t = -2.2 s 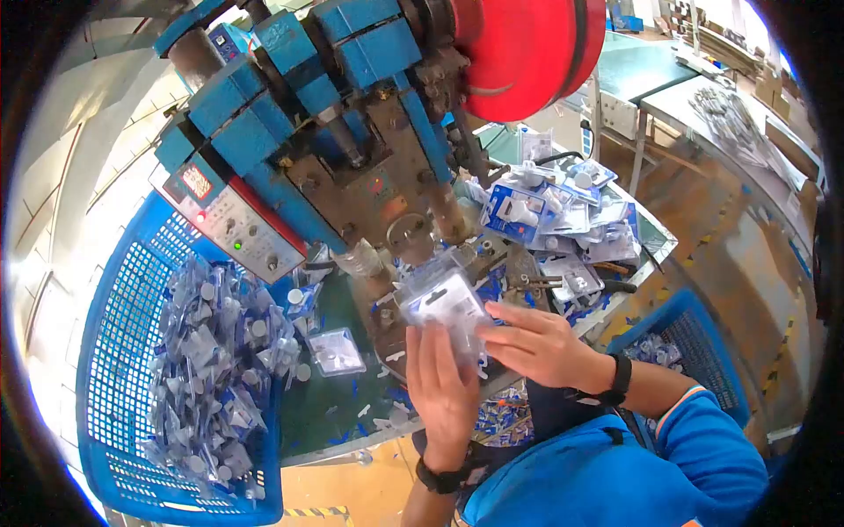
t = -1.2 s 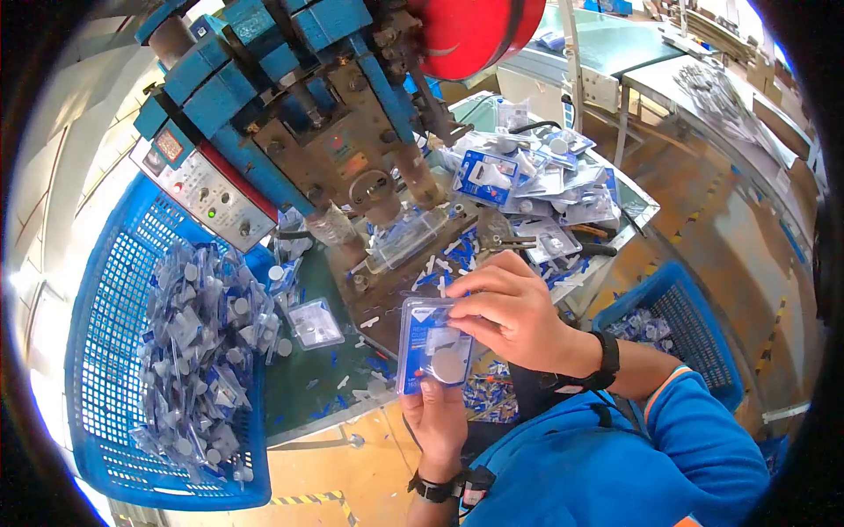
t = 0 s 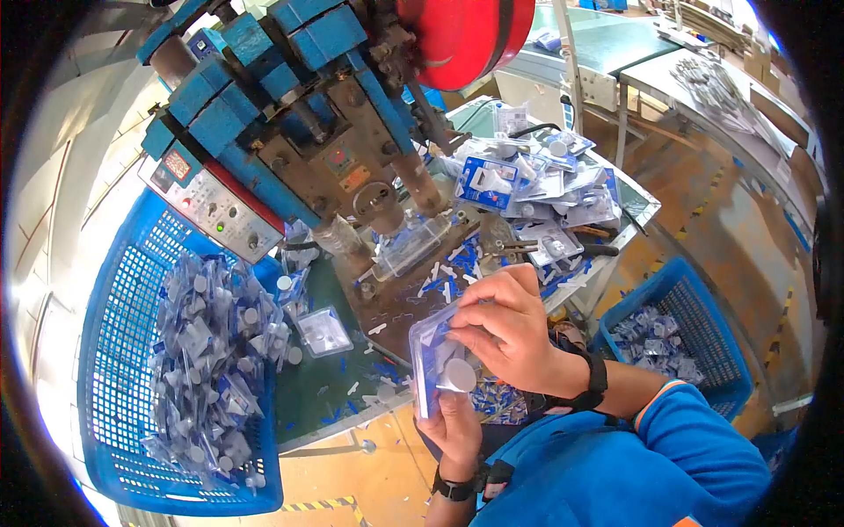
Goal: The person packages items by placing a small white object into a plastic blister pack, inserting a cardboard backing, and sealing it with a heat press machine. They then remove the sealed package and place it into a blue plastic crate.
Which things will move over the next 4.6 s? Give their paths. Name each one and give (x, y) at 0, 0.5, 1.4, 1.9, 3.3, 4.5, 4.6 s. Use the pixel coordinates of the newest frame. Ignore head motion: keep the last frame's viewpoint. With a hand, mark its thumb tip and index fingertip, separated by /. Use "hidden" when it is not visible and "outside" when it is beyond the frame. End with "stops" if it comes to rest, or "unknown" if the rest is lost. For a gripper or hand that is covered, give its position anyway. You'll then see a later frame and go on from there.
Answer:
blister pack with blue card: (440, 358) (429, 347) (633, 300) hidden hidden hidden hidden
blister pack with blue card: (324, 332) (324, 332) (324, 332) (303, 324) (414, 254) stops
left hand: (452, 396)/(434, 379) (421, 384)/(415, 360) (425, 374)/(430, 367) (314, 338)/(308, 331) (421, 305)/(418, 287) stops
right hand: (453, 331)/(462, 324) (455, 418)/(453, 407) (653, 305)/(649, 286) (575, 325)/(571, 304) (456, 277)/(444, 261) stops

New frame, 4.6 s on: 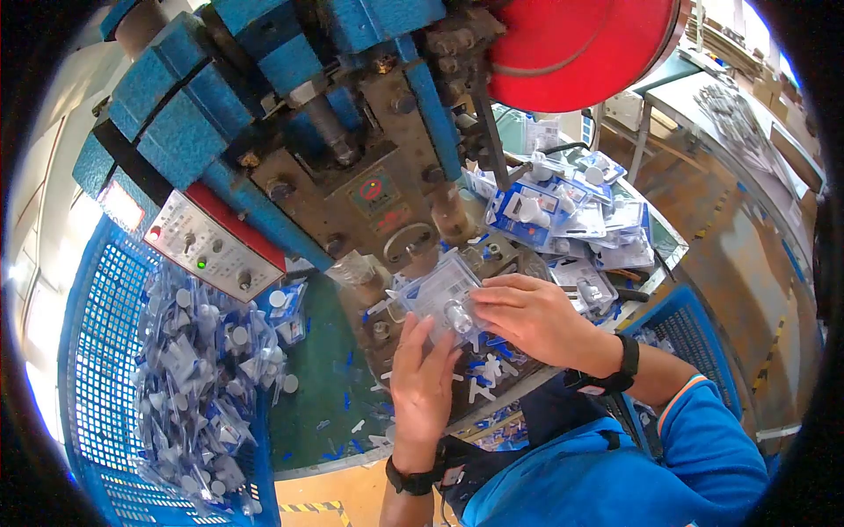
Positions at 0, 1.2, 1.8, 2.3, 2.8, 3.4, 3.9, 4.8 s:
blister pack with blue card: (444, 300) (445, 299) (439, 296) (459, 329) (460, 437) (673, 385) hidden hidden
blister pack with blue card: (269, 368) (269, 368) (269, 368) (269, 368) (269, 368) (269, 368) (313, 388) (518, 440)
left hand: (451, 355)/(449, 335) (451, 352)/(450, 336) (446, 348)/(438, 322) (473, 365)/(459, 338) (436, 433)/(434, 399) (405, 428)/(410, 423) (285, 399)/(288, 393) (514, 458)/(511, 444)
right hand: (488, 329)/(478, 310) (488, 327)/(479, 311) (490, 322)/(475, 307) (507, 368)/(497, 355) (505, 413)/(496, 363) (692, 353)/(688, 321) (578, 396)/(563, 379) (570, 448)/(571, 439)

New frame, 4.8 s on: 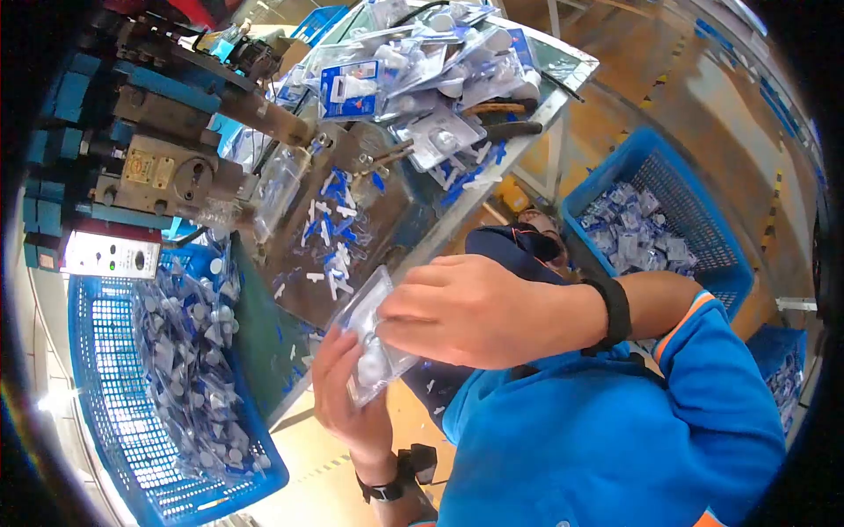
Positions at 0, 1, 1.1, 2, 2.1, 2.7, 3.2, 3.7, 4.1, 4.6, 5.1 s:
blister pack with blue card: (373, 336) (293, 370) (298, 366) (295, 409) (300, 410) (282, 399) (282, 398) (260, 406) (280, 313) (282, 217) (280, 209)
black L-shaped hex key: (563, 86) (552, 77) (548, 75) (293, 223) (294, 207) (303, 218) (300, 240) (268, 334) stops
left hand: (379, 358)/(356, 342) (290, 400)/(279, 395) (295, 396)/(284, 392) (294, 432)/(285, 424) (305, 435)/(296, 428) (281, 423)/(277, 412) (280, 420)/(278, 410) (267, 427)/(260, 422) (285, 354)/(264, 331) (297, 266)/(278, 243) (293, 260)/(280, 239)
right hand: (415, 343)/(408, 332) (565, 86)/(575, 76) (556, 85)/(566, 79) (339, 209)/(320, 202) (336, 201)/(334, 196) (339, 221)/(320, 210) (350, 232)/(331, 224) (293, 341)/(287, 335) (302, 323)/(258, 291) (326, 223)/(306, 213) (319, 215)/(300, 203)

